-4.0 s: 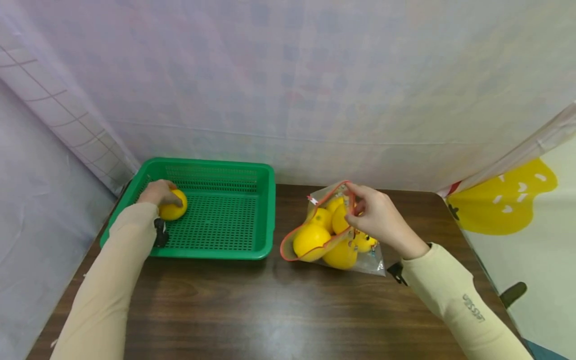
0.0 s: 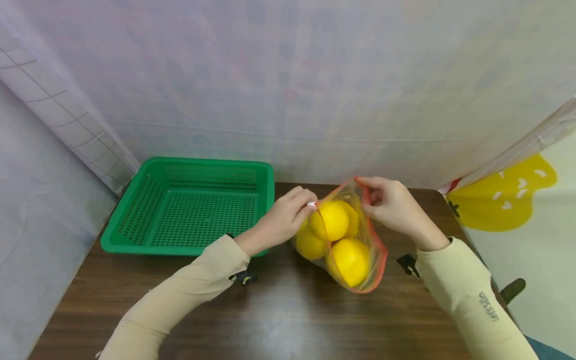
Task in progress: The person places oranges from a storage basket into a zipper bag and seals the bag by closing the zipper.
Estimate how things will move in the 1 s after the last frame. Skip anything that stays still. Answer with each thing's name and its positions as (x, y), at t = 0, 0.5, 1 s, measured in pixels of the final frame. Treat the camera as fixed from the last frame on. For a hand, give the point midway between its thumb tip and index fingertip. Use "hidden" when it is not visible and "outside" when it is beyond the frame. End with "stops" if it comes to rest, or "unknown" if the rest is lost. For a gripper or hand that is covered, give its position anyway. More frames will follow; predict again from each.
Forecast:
clear zipper bag with orange-red seal: (339, 237) (332, 240) (331, 228)
left hand: (325, 207) (316, 193) (308, 188)
right hand: (365, 193) (371, 260) (385, 253)

